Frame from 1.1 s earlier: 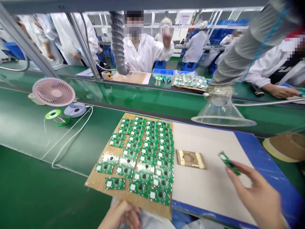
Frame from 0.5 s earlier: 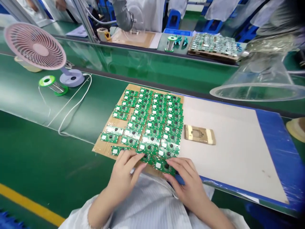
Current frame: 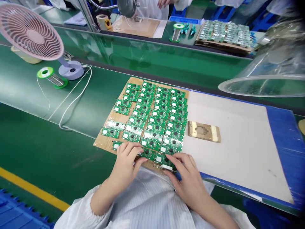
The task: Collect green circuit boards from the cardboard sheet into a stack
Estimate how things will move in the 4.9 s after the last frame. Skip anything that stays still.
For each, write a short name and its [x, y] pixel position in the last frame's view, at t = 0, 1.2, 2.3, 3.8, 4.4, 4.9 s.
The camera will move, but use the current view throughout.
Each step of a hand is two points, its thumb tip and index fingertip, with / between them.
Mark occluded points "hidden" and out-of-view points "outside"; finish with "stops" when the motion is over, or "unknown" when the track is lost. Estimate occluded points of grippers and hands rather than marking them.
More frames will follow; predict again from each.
stack of green circuit boards: [164, 167] [157, 166] [164, 171] [169, 169] [171, 171] [175, 167]
green circuit board: [145, 153] [155, 158] hidden hidden hidden hidden
left hand: [144, 156]/[144, 152] [151, 163]/[156, 151] [147, 149]/[150, 143] [168, 146]/[172, 143] [171, 145]/[174, 142] [171, 146]/[173, 144]
right hand: [167, 169]/[167, 156] [163, 169]/[158, 156] [167, 173]/[160, 166] [170, 174]/[171, 157] [171, 174]/[171, 159] [171, 171]/[176, 154]

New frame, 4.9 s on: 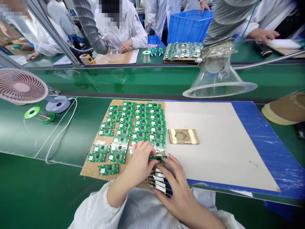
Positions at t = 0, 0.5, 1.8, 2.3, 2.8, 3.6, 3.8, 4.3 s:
stack of green circuit boards: [160, 181] [159, 176] [155, 176] [153, 168] [156, 171] [160, 174] [160, 175] [154, 178]
green circuit board: [137, 151] [137, 151] [137, 151] [137, 151] [137, 151] [137, 153] [138, 155] [148, 159]
left hand: [155, 159]/[155, 157] [150, 161]/[155, 157] [150, 170]/[152, 158] [151, 168]/[152, 156] [140, 161]/[144, 151] [136, 155]/[138, 151] [138, 156]/[138, 153] [150, 158]/[153, 157]
right hand: [158, 186]/[158, 167] [158, 183]/[157, 163] [157, 180]/[154, 161] unknown

